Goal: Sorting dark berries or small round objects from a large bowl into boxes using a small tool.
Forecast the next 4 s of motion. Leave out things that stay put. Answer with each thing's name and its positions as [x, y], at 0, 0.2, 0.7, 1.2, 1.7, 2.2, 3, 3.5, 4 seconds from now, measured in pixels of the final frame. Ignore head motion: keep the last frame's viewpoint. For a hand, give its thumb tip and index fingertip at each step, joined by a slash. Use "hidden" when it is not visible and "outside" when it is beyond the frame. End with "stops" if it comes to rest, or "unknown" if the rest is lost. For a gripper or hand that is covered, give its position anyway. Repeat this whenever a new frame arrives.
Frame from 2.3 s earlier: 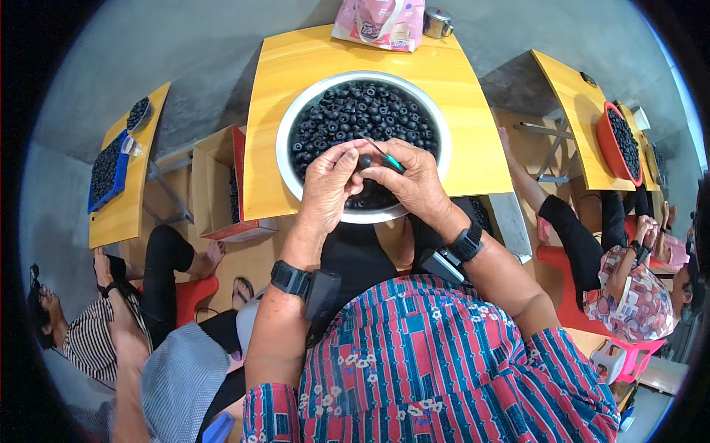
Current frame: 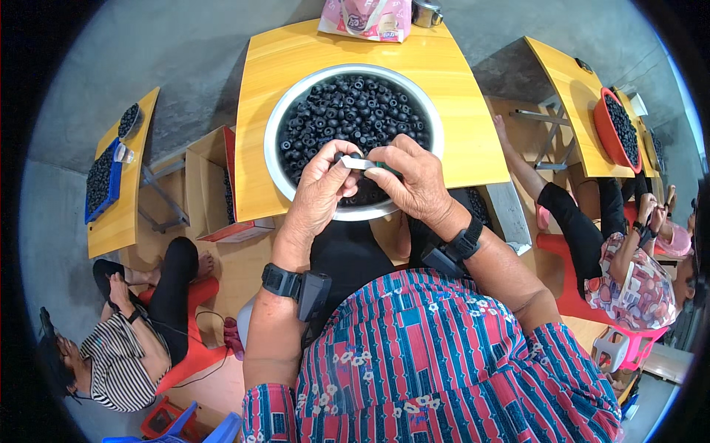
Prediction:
small knife with green handle: [373, 165] [373, 164] [382, 140] [374, 169] [377, 166] [380, 158] [381, 180] [398, 152] [388, 133]
dark round berry: [354, 158] [354, 159] [356, 160] [355, 158] [355, 159] [358, 163] [355, 162] [358, 159] [313, 146]
left hand: [349, 156]/[357, 155] [350, 156]/[358, 156] [350, 157]/[359, 156] [349, 155]/[359, 156] [350, 158]/[358, 156] [349, 159]/[360, 160] [347, 153]/[358, 154] [350, 155]/[360, 154] [303, 149]/[313, 136]
right hand: [371, 173]/[374, 160] [372, 173]/[375, 160] [386, 151]/[388, 146] [375, 176]/[377, 165] [376, 175]/[378, 162] [379, 166]/[381, 156] [375, 182]/[362, 155] [379, 160]/[377, 140] [376, 145]/[377, 134]

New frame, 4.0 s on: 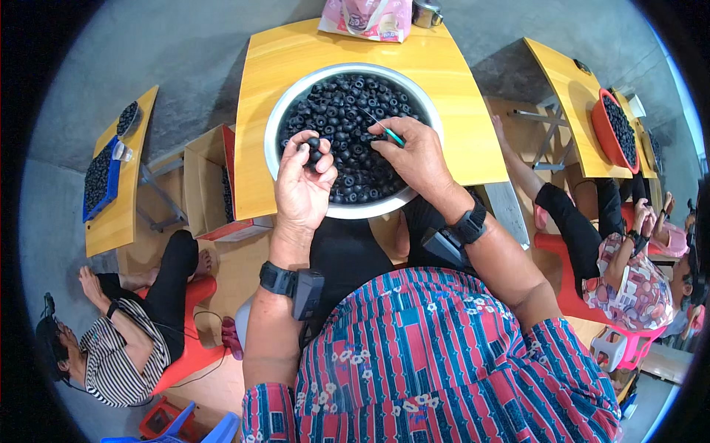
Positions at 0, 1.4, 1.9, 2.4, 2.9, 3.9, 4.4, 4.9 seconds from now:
small knife with green handle: [387, 132] [393, 126] [382, 135] [389, 141] [391, 147] [395, 150] [382, 164] [391, 159]
dark round berry: [313, 144] [324, 158] [329, 160] [332, 162] [338, 163] [337, 163] [333, 162] [343, 164]
dark round berry: [367, 138] [363, 138] [358, 149] [361, 152] [366, 157] [366, 156] [360, 153] [374, 160]
left hand: [303, 147]/[312, 135] [348, 150]/[350, 136] [357, 156]/[357, 140] [359, 159]/[359, 145] [363, 161]/[367, 152] [362, 159]/[366, 152] [355, 159]/[358, 149] [366, 164]/[367, 161]
right hand: [375, 144]/[376, 133] [375, 138]/[373, 136] [371, 145]/[369, 152] [370, 161]/[360, 141] [371, 166]/[364, 149] [374, 165]/[370, 148] [378, 173]/[383, 166] [378, 171]/[368, 149]

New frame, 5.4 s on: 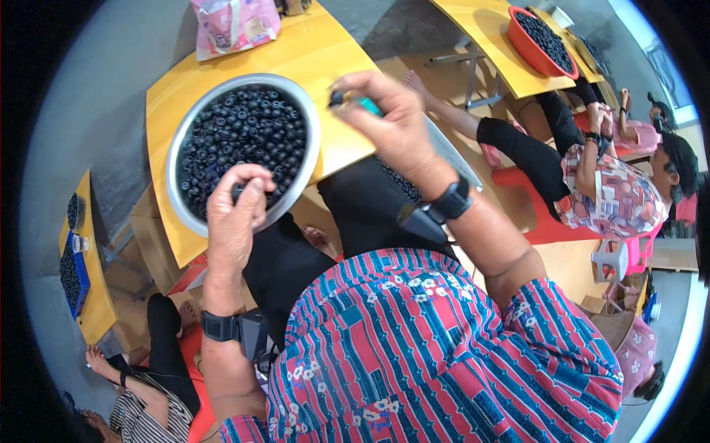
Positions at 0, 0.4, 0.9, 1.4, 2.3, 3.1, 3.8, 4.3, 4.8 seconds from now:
small knife with green handle: [367, 104] [506, 104] [445, 132] [368, 178] [418, 222] hidden hidden [420, 225] [464, 227]
white cardboard box of berries: [419, 172] [419, 172] [419, 172] [419, 172] [405, 173] [409, 172] [413, 175] [419, 177] [422, 183]
dark round berry: [238, 193] [375, 168] hidden hidden hidden hidden hidden hidden hidden
dark round berry: [336, 99] [484, 89] [420, 130] [343, 186] [315, 250] [307, 255] [308, 254] [299, 262] [296, 270]
left hand: [259, 178]/[265, 173] [396, 179]/[398, 169] [359, 165]/[366, 142] [332, 185]/[336, 175] [316, 249]/[312, 234] [307, 256]/[304, 242] [307, 252]/[306, 240] [297, 260]/[295, 249] [295, 269]/[292, 258]
right hand: [333, 115]/[336, 96] [478, 101]/[483, 81] [420, 142]/[421, 127] [350, 200]/[339, 177] [410, 224]/[414, 226] [412, 227]/[415, 237] [412, 231]/[412, 238] [411, 228]/[408, 232] [454, 230]/[453, 223]

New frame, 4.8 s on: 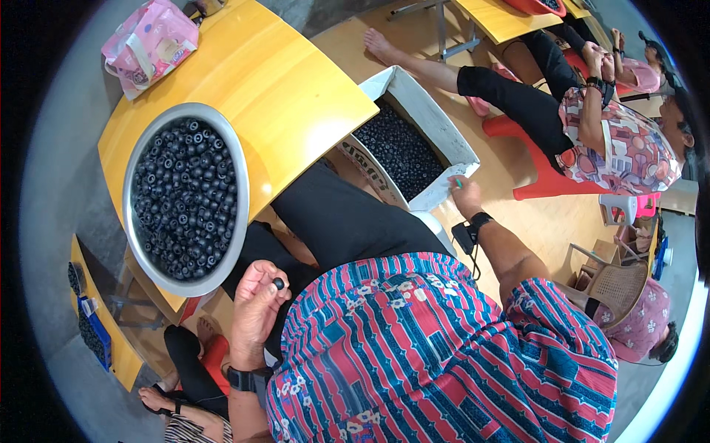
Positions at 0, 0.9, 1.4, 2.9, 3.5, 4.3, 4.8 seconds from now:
small knife with green handle: [458, 183] [449, 180] [458, 195] [409, 195] [406, 176] [402, 191] [353, 194]
white cardboard box of berries: [406, 142] [408, 143] [414, 146] [423, 154] [420, 148] [412, 152] [364, 184]
dark round berry: [277, 284] [281, 280] [279, 284] [288, 296] [289, 291] [281, 300] [212, 255]
left hand: [276, 284]/[272, 272] [278, 279]/[275, 269] [275, 285]/[272, 273] [287, 298]/[285, 282] [288, 292]/[284, 278] [277, 299]/[277, 283] [209, 261]/[206, 245]
right hand: [448, 188]/[446, 180] [441, 183]/[440, 185] [448, 196]/[448, 198] [409, 204]/[411, 204] [400, 189]/[404, 181] [405, 203]/[403, 195] [442, 108]/[435, 114]

